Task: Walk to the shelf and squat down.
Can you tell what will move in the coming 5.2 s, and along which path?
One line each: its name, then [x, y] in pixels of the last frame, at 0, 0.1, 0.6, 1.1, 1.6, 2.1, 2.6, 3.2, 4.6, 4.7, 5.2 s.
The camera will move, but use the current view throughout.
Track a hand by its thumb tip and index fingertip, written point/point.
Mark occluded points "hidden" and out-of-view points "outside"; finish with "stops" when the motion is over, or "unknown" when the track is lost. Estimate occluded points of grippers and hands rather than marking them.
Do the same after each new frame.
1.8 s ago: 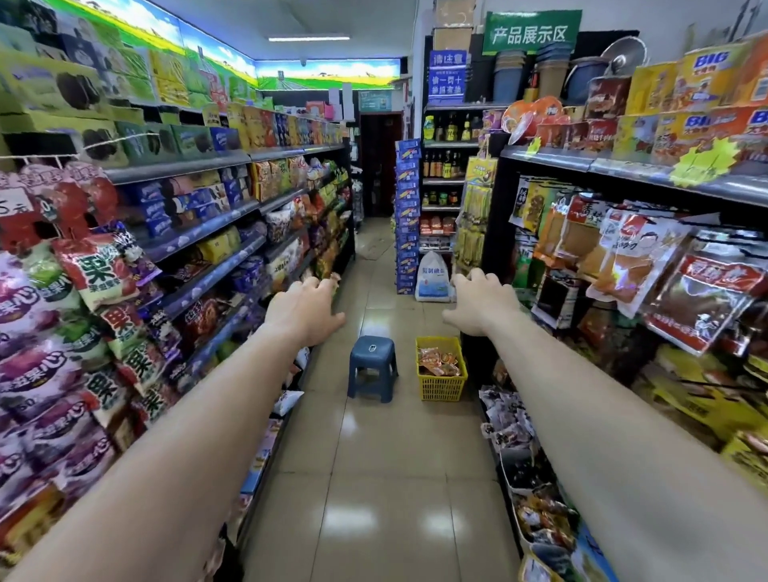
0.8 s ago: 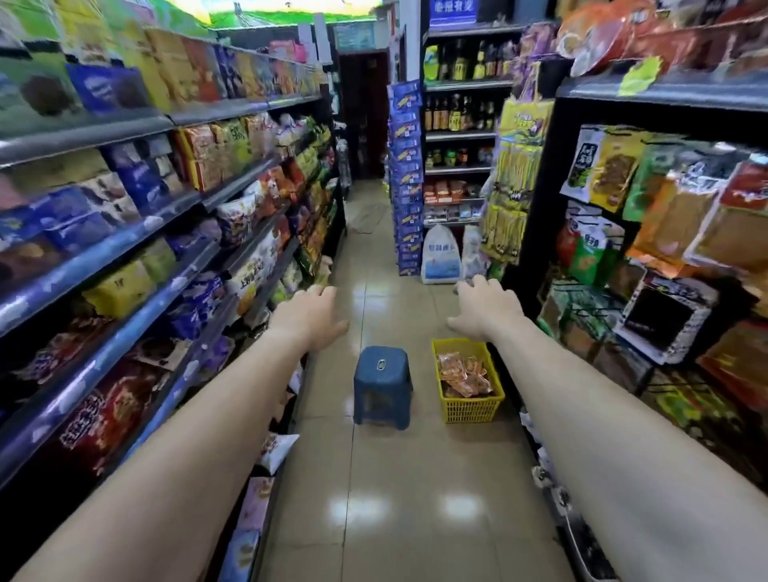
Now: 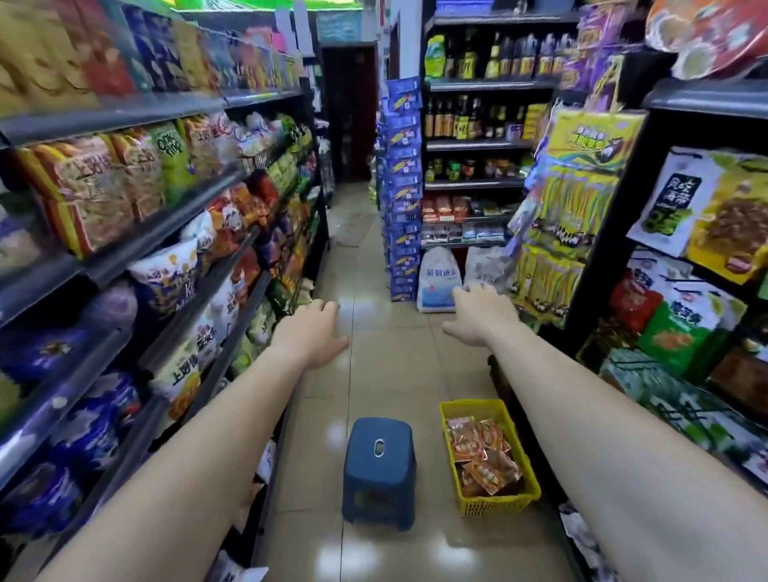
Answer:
left hand: [346, 334]/[334, 306] [343, 313]/[334, 287] [356, 251]/[349, 237] [385, 212]/[379, 200] [373, 189]/[370, 181] [361, 171]/[360, 165] [401, 167]/[400, 160] [455, 175]/[464, 169] [539, 243]/[564, 243] [545, 250]/[569, 251] [566, 341]/[583, 338]
right hand: [442, 327]/[456, 301] [431, 307]/[444, 288] [417, 247]/[425, 236] [434, 208]/[440, 200] [411, 187]/[419, 180] [390, 168]/[400, 161] [426, 165]/[434, 160] [468, 180]/[483, 178] [553, 253]/[580, 258] [562, 258]/[591, 264] [577, 361]/[606, 365]

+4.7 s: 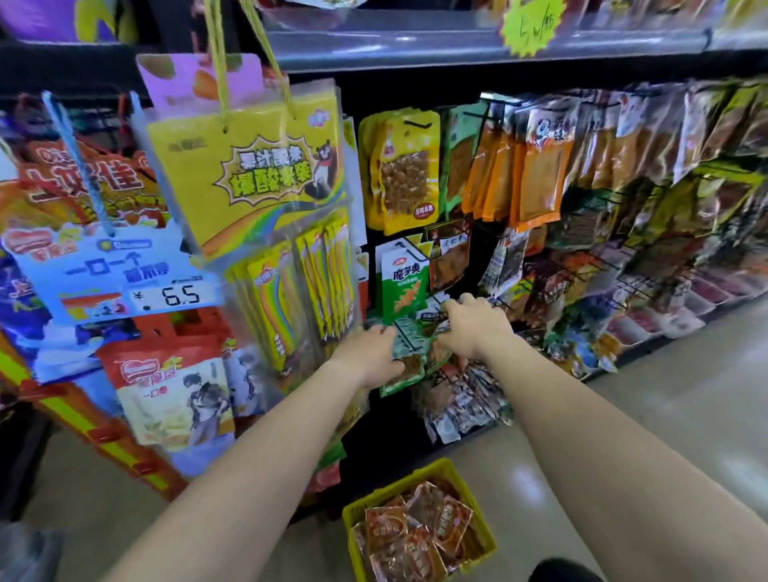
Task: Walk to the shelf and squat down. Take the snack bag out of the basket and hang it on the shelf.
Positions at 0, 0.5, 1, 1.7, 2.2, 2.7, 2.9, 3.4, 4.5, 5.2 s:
orange snack bag: hidden hidden [389, 523] [389, 523] [390, 526] [390, 530] [396, 522] [414, 517] [409, 480] [412, 485]
orange snack bag: hidden hidden [440, 516] [440, 516] [438, 515] [436, 505] [443, 505] [437, 498] [414, 487] [412, 492]
left hand: [404, 360]/[396, 328] [415, 387]/[398, 368] [414, 470]/[398, 451] [407, 521]/[391, 502] [392, 523]/[384, 504] [383, 515]/[380, 511] [387, 509]/[387, 509] [418, 492]/[416, 493] [392, 477]/[399, 472] [395, 474]/[396, 471]
right hand: [434, 338]/[447, 307] [437, 380]/[435, 354] [442, 452]/[439, 428] [444, 513]/[440, 491] [444, 512]/[444, 488] [439, 493]/[436, 492] [437, 492]/[437, 493] [419, 491]/[426, 482] [409, 471]/[414, 470] [408, 466]/[409, 463]

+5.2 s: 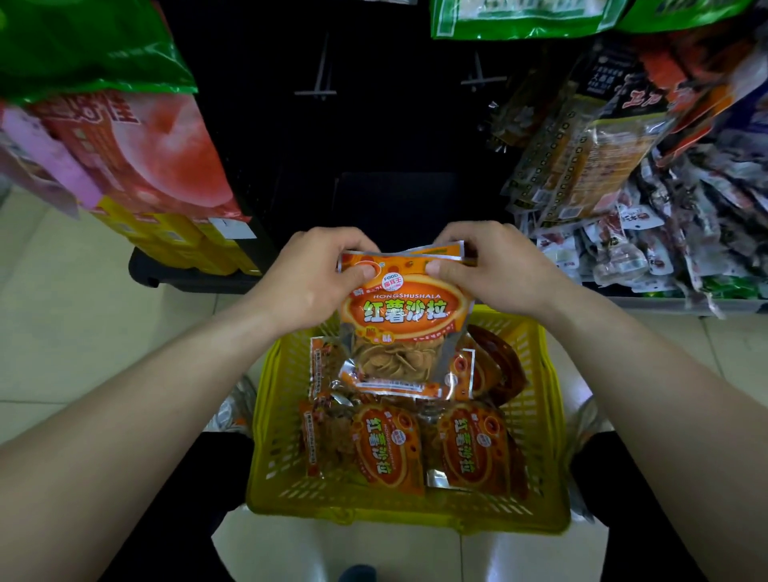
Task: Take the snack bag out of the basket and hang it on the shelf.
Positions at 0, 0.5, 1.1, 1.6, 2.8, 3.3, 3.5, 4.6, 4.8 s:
orange snack bag: [406, 306] [406, 318] [388, 311] [430, 283] [352, 138] stops
orange snack bag: [401, 325] [408, 329] [391, 317] [430, 290] [350, 152] stops
left hand: [380, 265]/[384, 257] [380, 265]/[395, 247] [388, 267]/[398, 264] [349, 278]/[344, 249] [378, 219]/[369, 181] [370, 251]/[361, 217] [363, 295]/[352, 258] [396, 352]/[388, 346] [385, 342]/[376, 340]
right hand: [425, 261]/[435, 260] [426, 246]/[450, 270] [405, 297]/[415, 284] [458, 261]/[460, 258] [384, 139]/[390, 104] [428, 221]/[433, 188] [444, 269]/[448, 234] [456, 369]/[478, 341] [463, 372]/[478, 352]

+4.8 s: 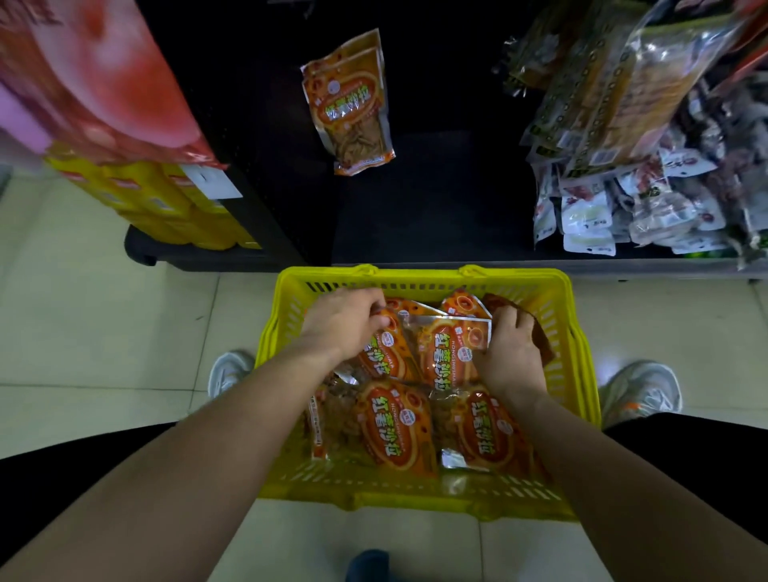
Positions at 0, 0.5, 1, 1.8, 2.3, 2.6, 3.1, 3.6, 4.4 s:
orange snack bag: [368, 356] [362, 317] [419, 294] [416, 224] [419, 244] [419, 222] [426, 232] [426, 238] [391, 150]
orange snack bag: [450, 352] [447, 338] [464, 241] [427, 196] [430, 216] [429, 200] [431, 220] [430, 227] [392, 141]
left hand: [391, 313]/[381, 311] [353, 269]/[349, 270] [387, 220]/[378, 233] [381, 147]/[377, 158] [383, 175]/[374, 160] [390, 171]/[380, 158] [399, 165]/[377, 177] [409, 175]/[385, 186] [370, 222]/[364, 194]
right hand: [479, 345]/[496, 322] [461, 295]/[452, 304] [470, 188]/[466, 214] [452, 197]/[477, 182] [462, 214]/[470, 170] [461, 178]/[469, 179] [475, 168]/[477, 181] [442, 202]/[455, 195] [395, 101]/[388, 83]

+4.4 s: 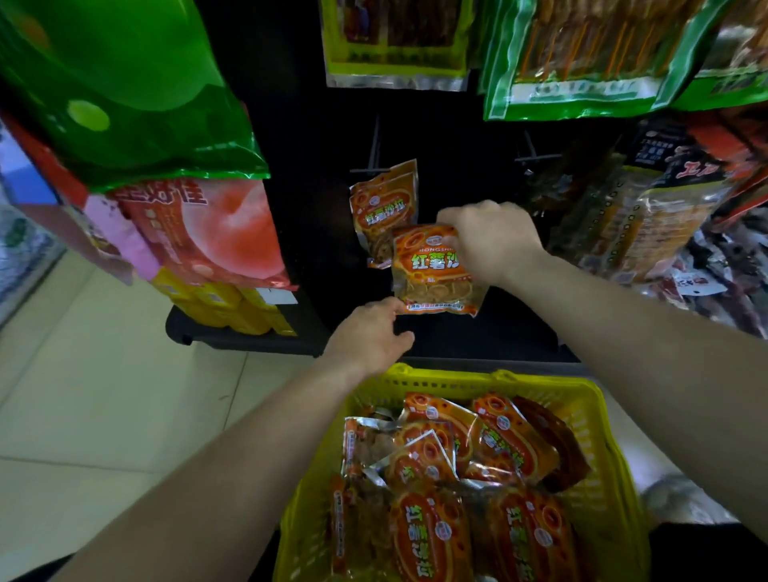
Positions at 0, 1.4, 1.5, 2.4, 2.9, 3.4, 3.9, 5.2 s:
orange snack bag: [434, 270] [391, 225] stops
orange snack bag: [438, 266] [394, 225] [394, 225] [394, 225] hidden hidden hidden hidden
orange snack bag: [404, 532] [404, 532] [404, 532] [409, 509] [398, 436] [425, 403] [436, 382] [502, 395]
orange snack bag: [524, 536] [524, 536] [524, 536] [524, 541] [595, 455] [530, 441] [507, 395] [494, 398]
left hand: [412, 331]/[405, 303] [406, 379]/[397, 332] [407, 419]/[392, 370] [414, 480]/[410, 460] [383, 399]/[375, 384] [409, 366]/[407, 356] [463, 354]/[458, 345] [444, 310]/[445, 292]
right hand: [442, 235]/[435, 219] [503, 375]/[505, 334] [506, 408]/[509, 368] [549, 514]/[534, 494] [582, 415]/[582, 429] [513, 390]/[520, 385] [476, 339]/[518, 320] [518, 302]/[520, 308]

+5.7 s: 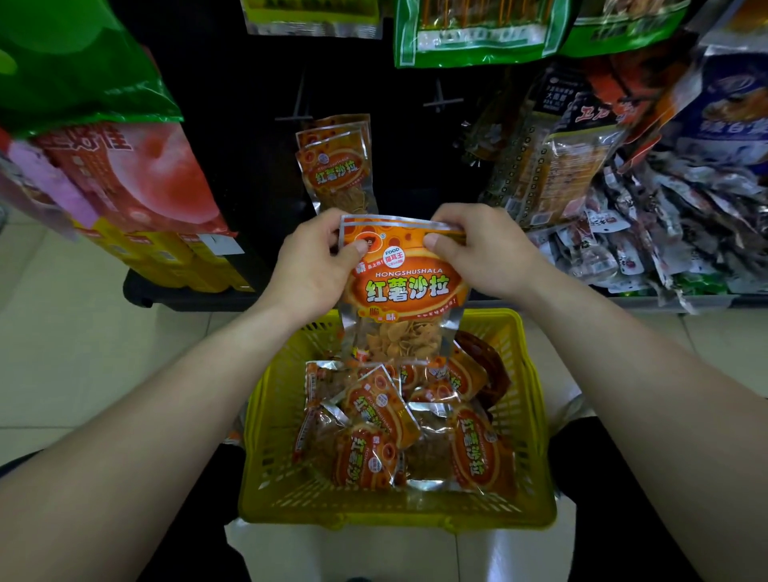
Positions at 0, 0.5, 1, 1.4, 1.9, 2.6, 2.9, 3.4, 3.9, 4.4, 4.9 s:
orange snack bag: [402, 286] [398, 285] [400, 277] [381, 289] [357, 242] [331, 192] [337, 178] [328, 152] [328, 152] [328, 152] hidden
orange snack bag: [402, 293] [398, 291] [399, 283] [383, 293] [369, 245] [336, 201] [339, 186] [335, 208] [336, 193] [341, 203] [338, 216]
left hand: [369, 235]/[368, 222] [369, 228]/[361, 224] [369, 229]/[365, 225] [371, 241]/[367, 237] [302, 283]/[299, 267] [349, 256]/[346, 224] [352, 241]/[349, 206] [345, 242]/[339, 205] [346, 234]/[340, 195] [346, 239]/[344, 205] [358, 356]/[350, 314]
right hand: [424, 234]/[427, 239] [423, 232]/[428, 241] [424, 235]/[430, 246] [398, 271]/[406, 264] [382, 207]/[382, 200] [349, 180]/[343, 170] [365, 177]/[373, 134] [402, 234]/[410, 198] [389, 261]/[392, 232] [404, 260]/[408, 234] [431, 340]/[439, 309]

